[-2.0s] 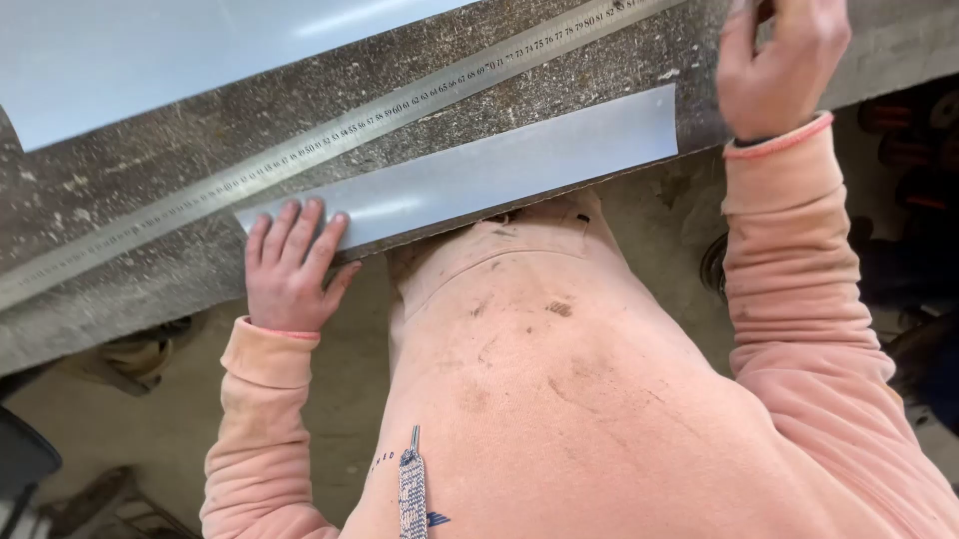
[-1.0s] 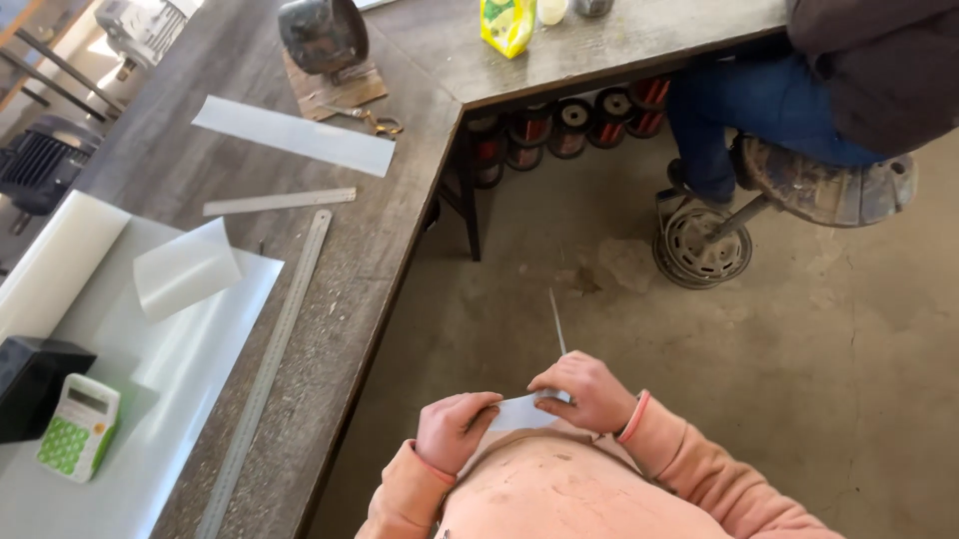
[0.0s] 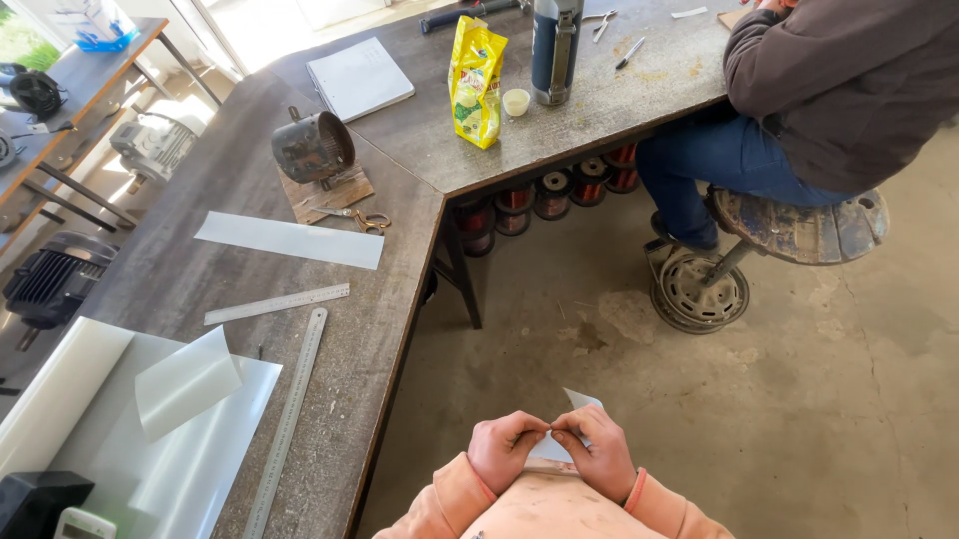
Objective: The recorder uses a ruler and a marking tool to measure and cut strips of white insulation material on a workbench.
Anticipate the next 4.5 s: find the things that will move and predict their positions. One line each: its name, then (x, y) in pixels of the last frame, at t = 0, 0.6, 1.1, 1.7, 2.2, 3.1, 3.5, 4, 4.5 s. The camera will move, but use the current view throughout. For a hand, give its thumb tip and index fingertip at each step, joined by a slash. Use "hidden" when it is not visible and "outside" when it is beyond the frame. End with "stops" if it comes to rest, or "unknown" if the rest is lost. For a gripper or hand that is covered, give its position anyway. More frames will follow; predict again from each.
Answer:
white insulation strip: (572, 419) (554, 451) (598, 417) (575, 439) (571, 444) (570, 447) (560, 437) (566, 451) (554, 449)
left hand: (541, 432)/(543, 426) (538, 428)/(535, 423) (563, 434)/(557, 432) (536, 425)/(533, 426) (553, 431)/(547, 435) (553, 434)/(548, 437) (533, 425)/(528, 426) (557, 437)/(541, 442) (517, 439)/(508, 440)

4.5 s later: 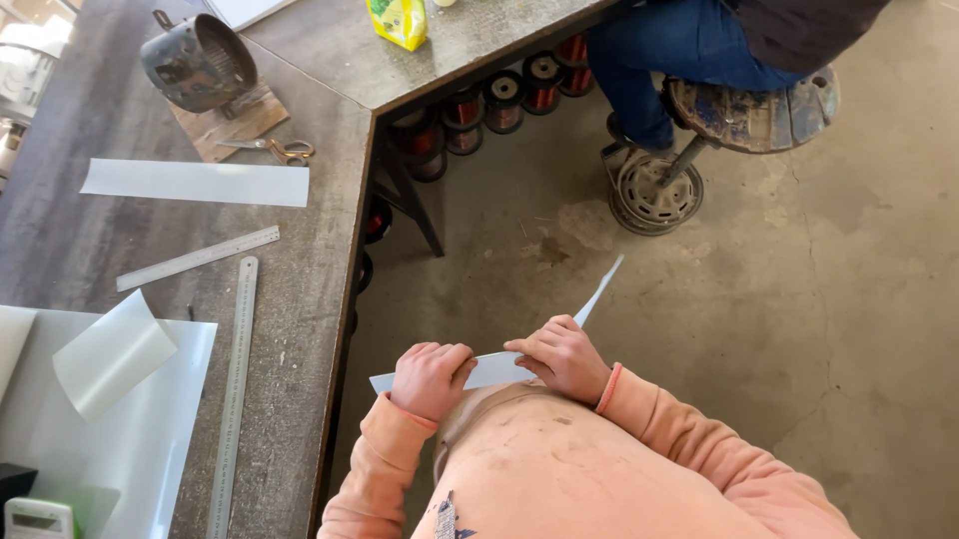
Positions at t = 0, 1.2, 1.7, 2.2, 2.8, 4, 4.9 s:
left hand: (474, 362)/(465, 365) (503, 360)/(491, 369) (501, 356)/(493, 364) (500, 360)/(491, 366) (500, 364)/(493, 368) (494, 366)/(488, 372) (498, 361)/(496, 366)
right hand: (516, 362)/(511, 348) (507, 361)/(509, 353) (509, 361)/(506, 351) (506, 363)/(509, 355) (509, 366)/(517, 356) (511, 372)/(529, 365) (515, 357)/(531, 357)

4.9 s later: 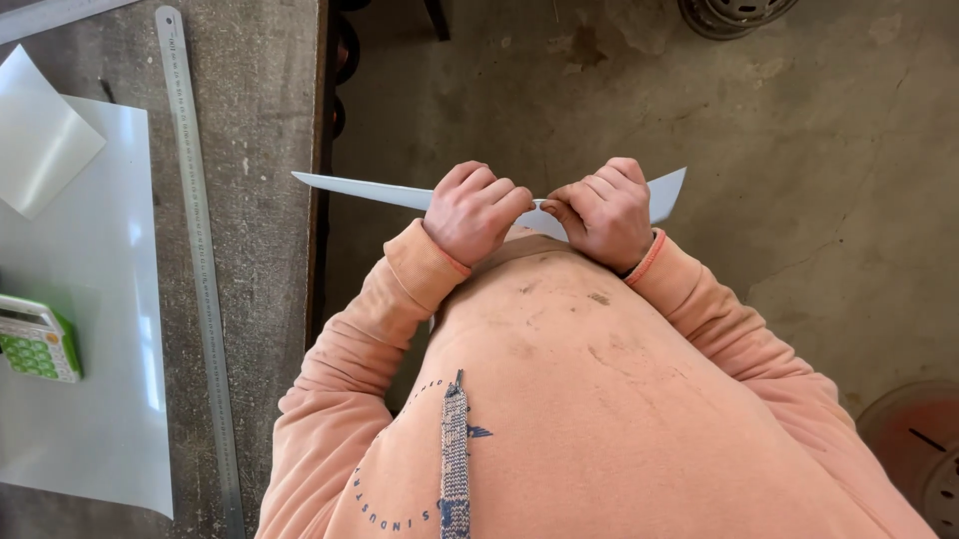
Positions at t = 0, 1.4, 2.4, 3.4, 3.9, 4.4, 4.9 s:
white insulation strip: (530, 217) (471, 223) (468, 208) (559, 180) (489, 186) (461, 202) (455, 216)
left hand: (520, 202)/(517, 208) (538, 217)/(539, 217) (585, 218)/(587, 217) (655, 208)/(643, 203) (583, 189)/(576, 184) (594, 193)/(581, 189) (592, 202)/(575, 199)
right hand: (542, 198)/(561, 201) (551, 212)/(566, 213) (600, 215)/(613, 215) (676, 205)/(689, 203) (638, 191)/(644, 170) (604, 185)/(608, 178) (605, 196)/(608, 188)

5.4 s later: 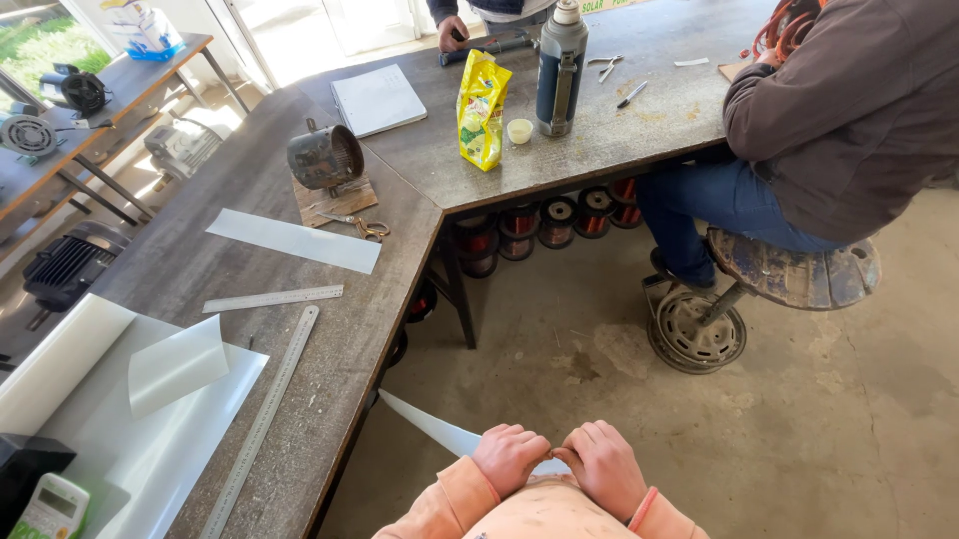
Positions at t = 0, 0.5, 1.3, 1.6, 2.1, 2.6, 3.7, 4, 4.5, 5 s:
white insulation strip: (462, 440) (551, 467) (570, 413) (546, 420) (558, 431) (545, 461) (580, 442) (575, 443) (577, 439) (578, 434)
left hand: (546, 460)/(536, 459) (545, 457)/(549, 450) (461, 506)/(504, 420) outside outside (505, 456)/(514, 438) (512, 457)/(514, 447) (513, 454)/(516, 444) (514, 455)/(513, 446) (516, 454)/(511, 451)
right hand: (557, 452)/(573, 452) (544, 448)/(566, 446) (578, 422)/(581, 419) (556, 426)/(561, 419) (565, 436)/(573, 429) (538, 463)/(551, 458) (522, 461)/(524, 449) (522, 459)/(526, 447) stops

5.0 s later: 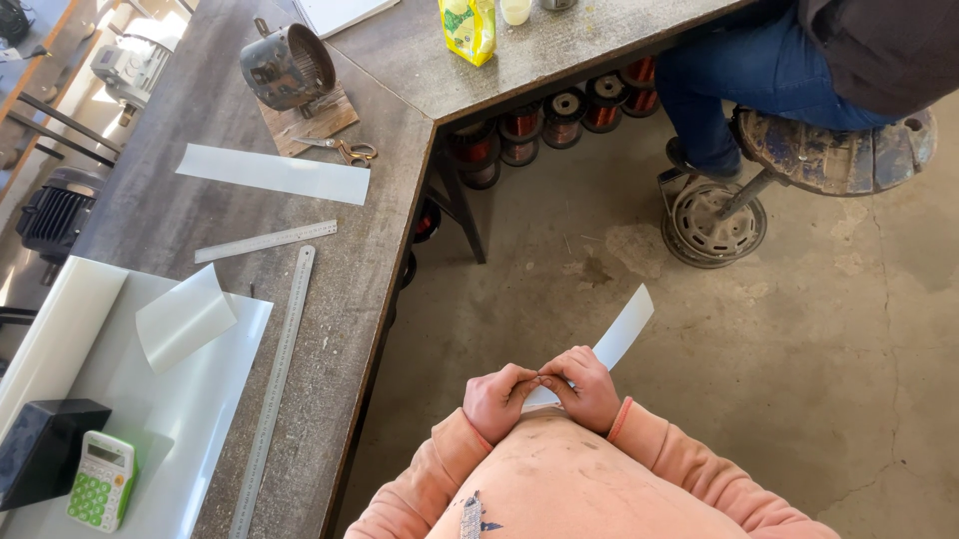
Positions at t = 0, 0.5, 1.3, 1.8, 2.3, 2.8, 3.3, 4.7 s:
white insulation strip: (599, 356) (597, 365) (596, 364) (590, 392) (579, 391) (576, 389) (566, 387) (558, 390)
left hand: (536, 380)/(531, 378) (523, 375)/(519, 373) (539, 400)/(536, 388) (516, 408)/(512, 402) (531, 402)/(525, 393) (522, 393)/(526, 393) (514, 383)/(516, 379) (530, 386)/(529, 389)
right hand: (542, 379)/(545, 374) (543, 378)/(542, 355) (544, 392)/(548, 386) (536, 416)/(546, 400) (538, 413)/(542, 396) (533, 399)/(545, 394) (543, 391)/(546, 382) (543, 384)/(548, 382)

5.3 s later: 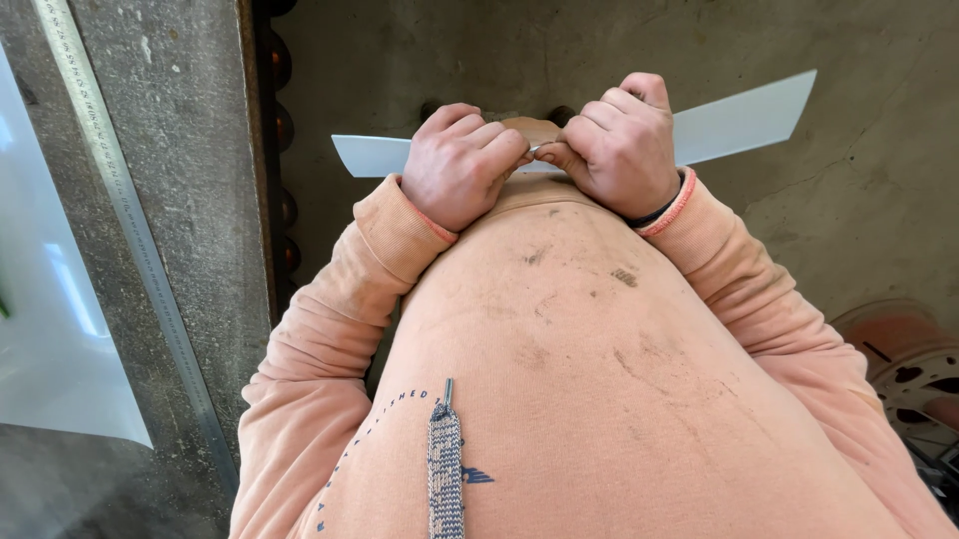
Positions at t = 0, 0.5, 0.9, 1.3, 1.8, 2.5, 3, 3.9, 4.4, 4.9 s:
white insulation strip: (563, 154) (543, 158) (549, 160) (545, 152) (553, 161) (508, 149) (487, 146) (457, 132) (447, 104) (507, 136)
left hand: (519, 150)/(512, 157) (526, 152)/(543, 133) (524, 158)/(542, 148) (515, 145)/(527, 146) (555, 153)/(544, 145) (513, 138)/(501, 144) (541, 143)/(549, 138) (582, 124)/(563, 124) (592, 111)/(570, 113) (670, 130)/(659, 117)
right hand: (535, 149)/(574, 142) (550, 151)/(551, 145) (551, 146)/(561, 145) (552, 149)/(592, 150) (558, 142)/(577, 142) (559, 143)/(564, 125) (559, 139)/(585, 136) (597, 115)/(604, 106) (612, 108)/(636, 109) (700, 131)/(706, 124)

